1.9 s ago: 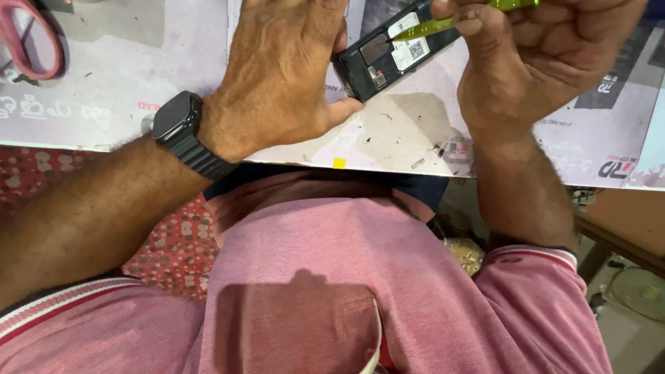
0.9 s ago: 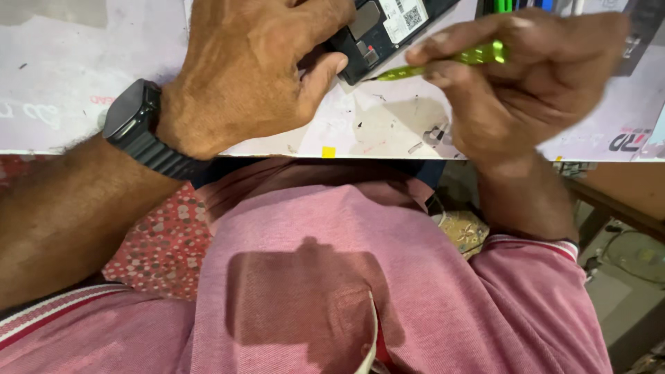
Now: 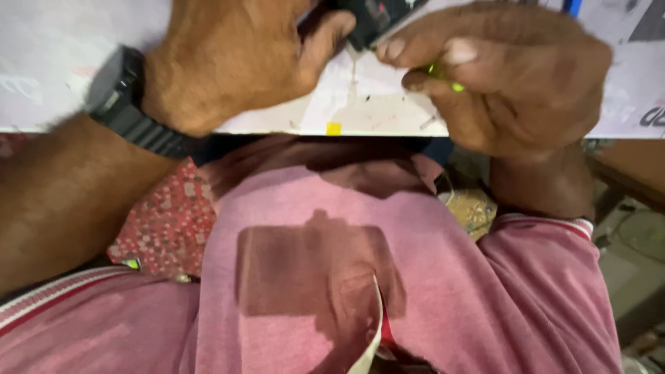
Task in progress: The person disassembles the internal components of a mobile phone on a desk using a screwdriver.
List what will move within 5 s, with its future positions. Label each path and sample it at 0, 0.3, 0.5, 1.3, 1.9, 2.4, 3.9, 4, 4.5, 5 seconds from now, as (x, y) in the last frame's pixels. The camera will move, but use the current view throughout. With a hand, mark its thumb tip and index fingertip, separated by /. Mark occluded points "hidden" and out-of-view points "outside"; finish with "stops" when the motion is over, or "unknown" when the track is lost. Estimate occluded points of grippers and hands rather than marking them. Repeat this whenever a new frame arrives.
green metallic screwdriver: (418, 66) (393, 84) (395, 75) (392, 79) (373, 82) (376, 75) (392, 75) (389, 76) (373, 72) (402, 54)
black mobile phone with open back: (387, 10) (400, 3) (398, 4) (396, 2) (393, 4) (396, 2) (391, 2) (392, 4) (394, 2) outside
left hand: (338, 34)/(319, 9) (333, 42)/(340, 6) (334, 44)/(337, 16) (333, 42)/(337, 5) (330, 44)/(333, 6) (329, 43)/(338, 1) (327, 46)/(335, 2) (329, 46)/(335, 3) (326, 45)/(333, 3) (309, 17)/(308, 7)
right hand: (426, 72)/(454, 44) (389, 110)/(406, 84) (391, 97)/(416, 69) (381, 112)/(412, 80) (366, 104)/(387, 82) (391, 79)/(395, 78) (392, 107)/(409, 83) (395, 80)/(403, 70) (400, 94)/(407, 70) (417, 58)/(438, 30)

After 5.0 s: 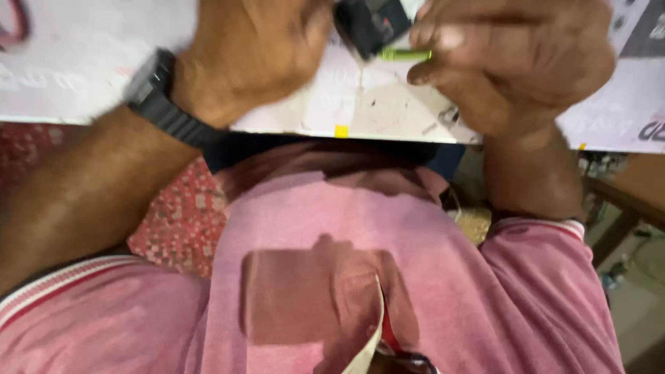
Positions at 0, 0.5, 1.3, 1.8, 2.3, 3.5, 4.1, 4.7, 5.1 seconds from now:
green metallic screwdriver: (407, 55) (398, 77) (392, 71) (389, 73) (392, 84) (392, 73) hidden hidden (397, 80)
black mobile phone with open back: (382, 12) (403, 13) (390, 17) (387, 18) (401, 8) (393, 15) (406, 2) (406, 5) (405, 13)
left hand: (325, 30)/(324, 21) (338, 44)/(349, 20) (339, 44)/(350, 20) (341, 48)/(348, 20) (332, 57)/outside (340, 54)/(351, 13) stops
right hand: (421, 59)/(438, 33) (408, 92)/(413, 83) (398, 88)/(408, 77) (396, 90)/(406, 73) (401, 101)/(405, 91) (401, 83)/(412, 69) (402, 80)/(408, 69) (393, 85)/(394, 83) (404, 106)/(411, 93)

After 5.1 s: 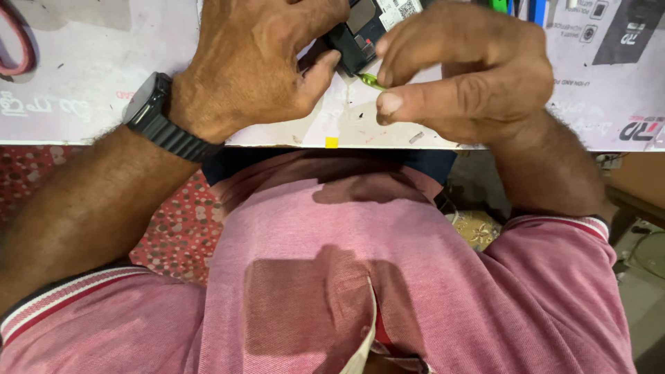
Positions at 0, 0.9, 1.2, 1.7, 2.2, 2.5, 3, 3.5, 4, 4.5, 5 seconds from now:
green metallic screwdriver: (374, 82) (362, 76) (363, 71) (366, 70) (417, 3) outside outside outside (348, 1) outside (369, 1)
black mobile phone with open back: (387, 16) (382, 15) (383, 15) (383, 16) (387, 2) (387, 2) (387, 2) outside (392, 28) stops
left hand: (325, 58)/(334, 21) (321, 61)/(328, 22) (320, 57)/(327, 20) (312, 53)/(330, 16) (266, 25)/outside (274, 38)/outside (362, 82)/outside (348, 54)/outside (343, 65)/outside (340, 70)/outside (342, 70)/outside
right hand: (383, 107)/(387, 93) (374, 87)/(376, 67) (371, 72)/(376, 50) (374, 80)/(390, 47) outside outside (384, 4)/outside (346, 38)/outside (350, 35)/outside (394, 24)/outside (378, 25)/outside

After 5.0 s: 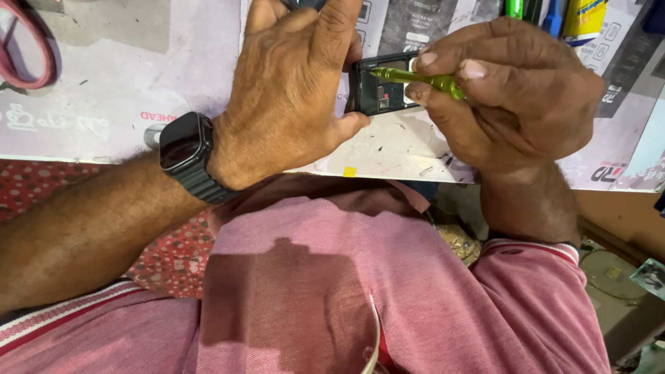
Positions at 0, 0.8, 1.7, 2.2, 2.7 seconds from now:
green metallic screwdriver: (418, 79) (396, 80) (390, 94) (384, 99) (429, 102)
black mobile phone with open back: (416, 79) (402, 81) (387, 83) (356, 84) (398, 81)
left hand: (364, 113)/outside (355, 110)/outside (365, 117)/(366, 12) (372, 117)/(374, 2) (371, 128)/(389, 39)
right hand: (419, 95)/(464, 61) (405, 105)/(427, 75) (390, 117)/(419, 89) (371, 131)/(399, 98) (387, 116)/(442, 91)

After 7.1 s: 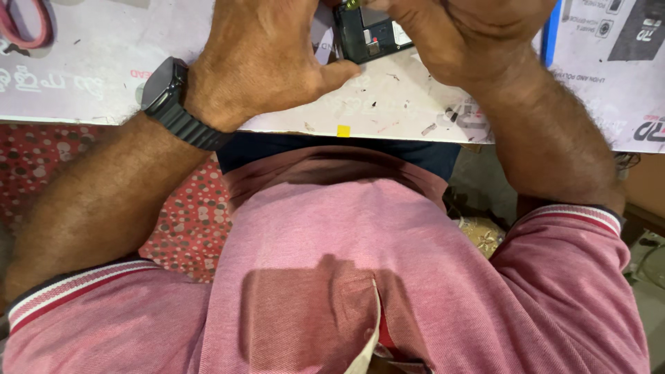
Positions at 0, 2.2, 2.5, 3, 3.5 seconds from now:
green metallic screwdriver: hidden (355, 14) (353, 14) (374, 8) (396, 3)
black mobile phone with open back: hidden (372, 36) (376, 35) (383, 35) (390, 35)

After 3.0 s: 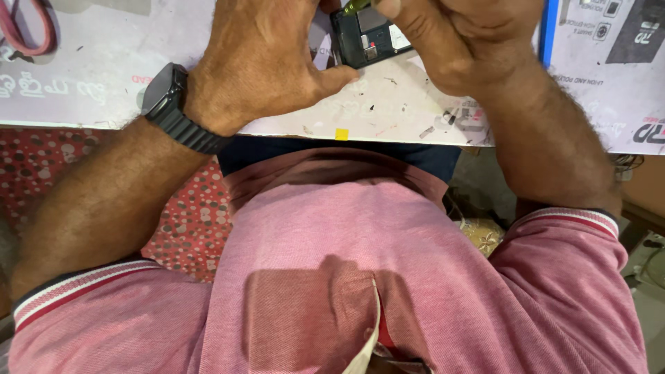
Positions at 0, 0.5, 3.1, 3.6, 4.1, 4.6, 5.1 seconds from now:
green metallic screwdriver: (367, 9) (388, 3) outside outside (389, 14) (396, 39) (386, 44)
black mobile phone with open back: (377, 35) (384, 35) (398, 18) (398, 18) (398, 18) (357, 35) (347, 36)

